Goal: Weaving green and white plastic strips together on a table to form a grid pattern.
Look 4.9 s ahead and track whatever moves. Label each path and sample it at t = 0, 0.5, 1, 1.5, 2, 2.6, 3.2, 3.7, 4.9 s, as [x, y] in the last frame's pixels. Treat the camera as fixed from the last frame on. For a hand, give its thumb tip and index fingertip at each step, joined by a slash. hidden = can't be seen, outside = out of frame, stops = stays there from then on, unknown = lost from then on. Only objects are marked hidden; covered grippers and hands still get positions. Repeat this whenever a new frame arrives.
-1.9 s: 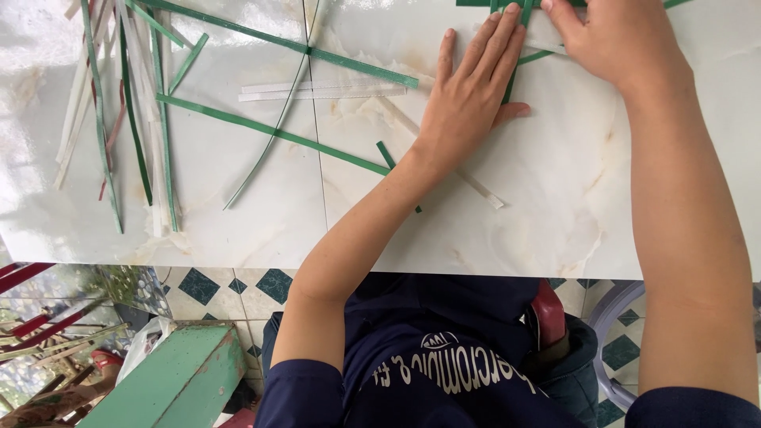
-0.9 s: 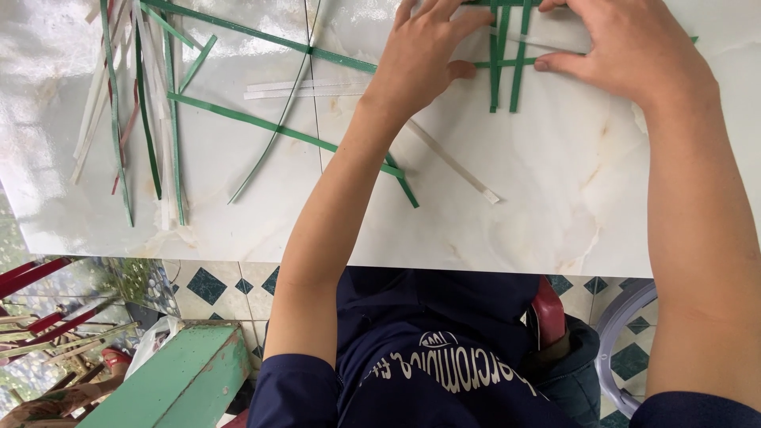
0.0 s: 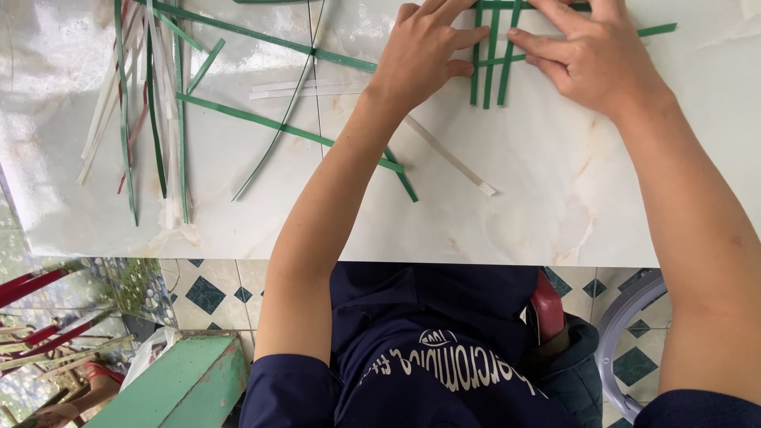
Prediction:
green plastic strip: [477, 43] [475, 41] [475, 40] [475, 42] [475, 44] [482, 47] [490, 55] stops
green plastic strip: [492, 45] [489, 44] [490, 43] [489, 44] [492, 47] [499, 48] [505, 53] [510, 55] [515, 55]
green plastic strip: [510, 44] [514, 41] [515, 40] [514, 42] [518, 44] [523, 48] [520, 52] hidden [533, 50]
dark green plastic strip: [523, 5] [521, 6] [515, 8] [522, 9] [521, 21] [522, 30] stops
long green plastic strip: [529, 56] [539, 48] [510, 57] [550, 53] stops
white plastic strip: [509, 34] [516, 36] [532, 37] [548, 37] [550, 37] [549, 36] [545, 37] hidden [546, 39]
left hand: [469, 71]/[480, 40] [465, 69]/[476, 9] [467, 73]/[473, 15] [462, 64]/[467, 38] [463, 49]/[481, 14] [465, 41]/[492, 15] [461, 41]/[513, 13] [481, 40]/[510, 16] [495, 84]/[499, 25]
right hand: [525, 42]/[508, 37] [523, 44]/[521, 36] [520, 41]/[508, 33] [523, 50]/[546, 4] [528, 44]/[545, 10] [538, 40]/[544, 5] [533, 47]/[538, 19] unknown

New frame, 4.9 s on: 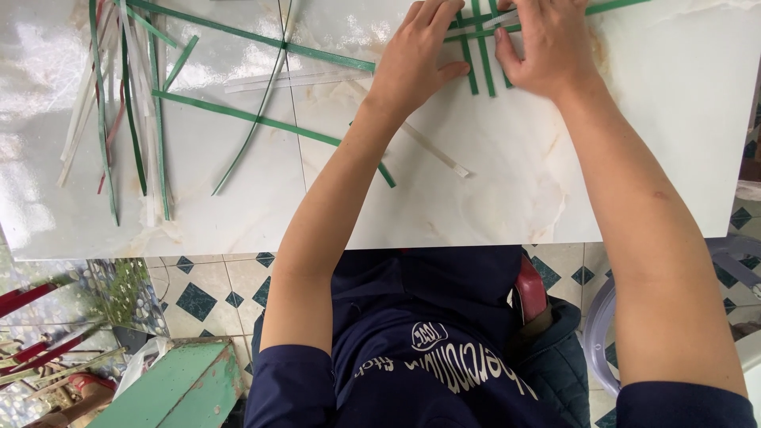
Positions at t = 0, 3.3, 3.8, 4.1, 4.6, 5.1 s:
left hand: [465, 67]/[464, 7] [449, 43]/[456, 15] [436, 44]/[456, 9] [437, 44]/[455, 8] [439, 40]/[455, 3] [448, 46]/[455, 9]

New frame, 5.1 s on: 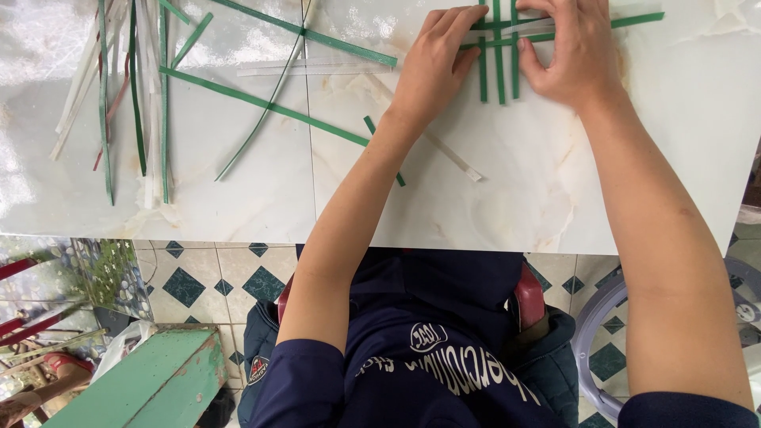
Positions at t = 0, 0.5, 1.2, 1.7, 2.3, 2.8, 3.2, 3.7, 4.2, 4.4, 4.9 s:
long green plastic strip: [547, 37] [547, 39] [544, 41] [545, 43] [543, 44] [548, 43] [544, 55] [541, 57] [541, 50] [542, 48] [544, 43]
right hand: [525, 38]/[529, 3] [542, 29]/[530, 2] [531, 30]/[540, 5] [528, 33]/[533, 2] [515, 36]/outside [546, 39]/outside [540, 45]/outside [535, 56]/[532, 1] [537, 54]/[533, 5] stops

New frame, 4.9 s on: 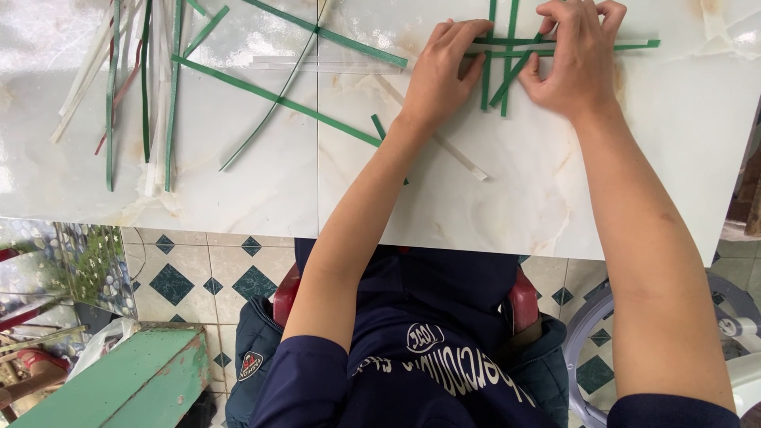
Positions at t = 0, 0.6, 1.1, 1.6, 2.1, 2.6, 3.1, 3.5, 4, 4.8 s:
green plastic strip: [489, 50] [487, 49] [487, 41] [489, 39] [485, 31] stops
green plastic strip: [509, 53] [507, 52] [507, 46] [510, 43] [505, 39] stops
green plastic strip: [527, 53] [524, 53] [523, 47] [527, 43] [530, 39] stops
dark green plastic strip: [518, 42] [518, 39] [522, 31] [525, 27] [534, 27] [522, 27] stops
long green plastic strip: [547, 52] [547, 50] [552, 41] [558, 38] [560, 37] [551, 38] [561, 37] stops
white plastic strip: [546, 46] [546, 43] [552, 34] [555, 31] [558, 31] [550, 32] [569, 30] stops
off-white plastic strip: [435, 134] [435, 134] [435, 134] [435, 134] [435, 134] [435, 134] [435, 134] [429, 132] [430, 153] [417, 166]
left hand: [476, 54]/[488, 28] [472, 60]/[485, 21] [472, 58]/[479, 6] [470, 57]/[478, 6] [466, 58]/[485, 19] [342, 142]/[356, 133] [373, 168]/[387, 146] [377, 170]/[386, 144] [377, 175]/[382, 145] [376, 174]/[380, 142]
right hand: [543, 59]/[542, 16] [540, 57]/[542, 14] [541, 47]/[547, 9] [546, 46]/[551, 10] [561, 52]/[552, 7] [566, 43]/[548, 13] [463, 137]/[465, 128] [477, 173]/[482, 161] [484, 192]/[483, 184] [478, 190]/[480, 192]

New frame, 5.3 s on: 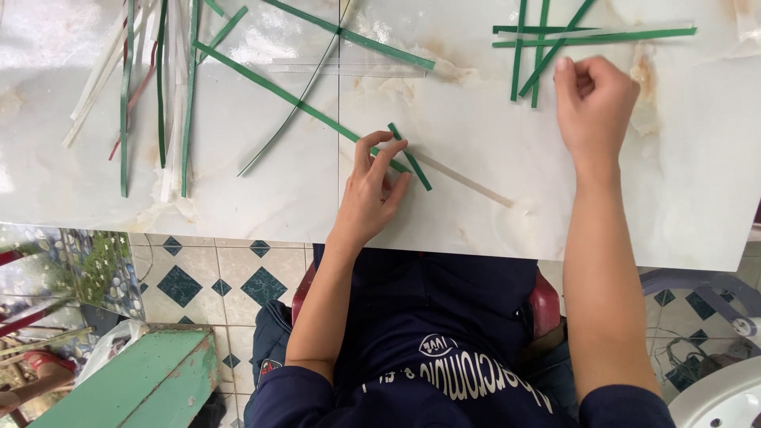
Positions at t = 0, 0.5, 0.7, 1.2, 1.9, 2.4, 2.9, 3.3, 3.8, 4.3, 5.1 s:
green plastic strip: [559, 44] [564, 34] [568, 31] [564, 42] [567, 43] [562, 48] stops
long green plastic strip: [303, 106] [304, 107] [304, 107] [304, 107] [304, 107] [304, 107] [304, 107] [307, 111] [315, 135] [389, 160] [668, 80]
curved green plastic strip: [312, 83] [312, 83] [312, 83] [312, 83] [312, 83] [312, 83] [312, 83] [312, 83] [290, 88] [299, 114] [238, 92]
left hand: [404, 175]/[406, 147] [480, 100]/[518, 77] [510, 67]/[542, 49] [505, 68]/[532, 50] [501, 70]/[548, 46] [488, 228]/[512, 218] [451, 250]/[451, 245] [449, 253]/[444, 253] [449, 252]/[441, 255] [450, 252]/[449, 249] [452, 249]/[452, 248]
right hand: [563, 61]/[566, 89] [546, 48]/[559, 72] [549, 54]/[556, 73] [554, 57]/[564, 67] [579, 51]/[578, 66] [626, 59]/[610, 79] [388, 172]/[390, 161] [396, 178]/[404, 172] [411, 202]/[411, 199] [505, 189]/[497, 183] [639, 153]/[651, 130]

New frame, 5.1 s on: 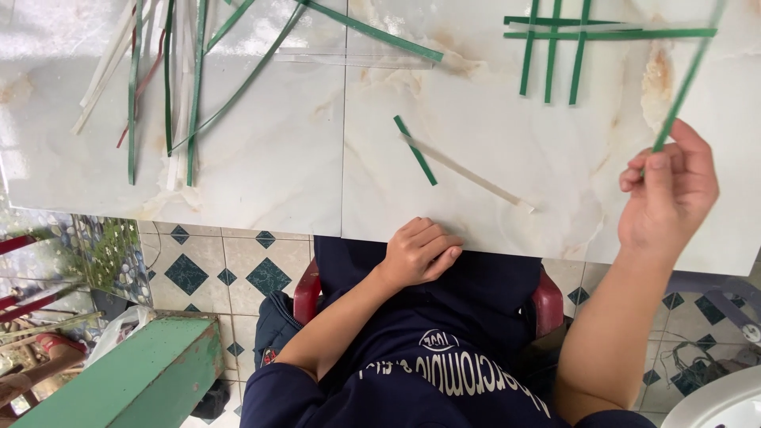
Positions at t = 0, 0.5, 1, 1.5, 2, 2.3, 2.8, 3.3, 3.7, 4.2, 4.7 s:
long green plastic strip: [691, 74] [585, 56] [485, 65] [383, 139] [306, 97] [266, 77] stops
translucent white plastic strip: [354, 57] [354, 57] [354, 57] [354, 57] [354, 57] [354, 57] [364, 60] [535, 101] [549, 99] [549, 94] [540, 86]
right hand: [656, 151]/[670, 127] [576, 165]/[578, 156] [548, 169]/[545, 163] [521, 189]/[514, 186] [410, 195]/[393, 159] [401, 148]/[397, 110] [430, 119]/[436, 80] [566, 185]/[582, 157] [573, 190]/[594, 161] [570, 187]/[591, 160] [611, 140]/[612, 114]

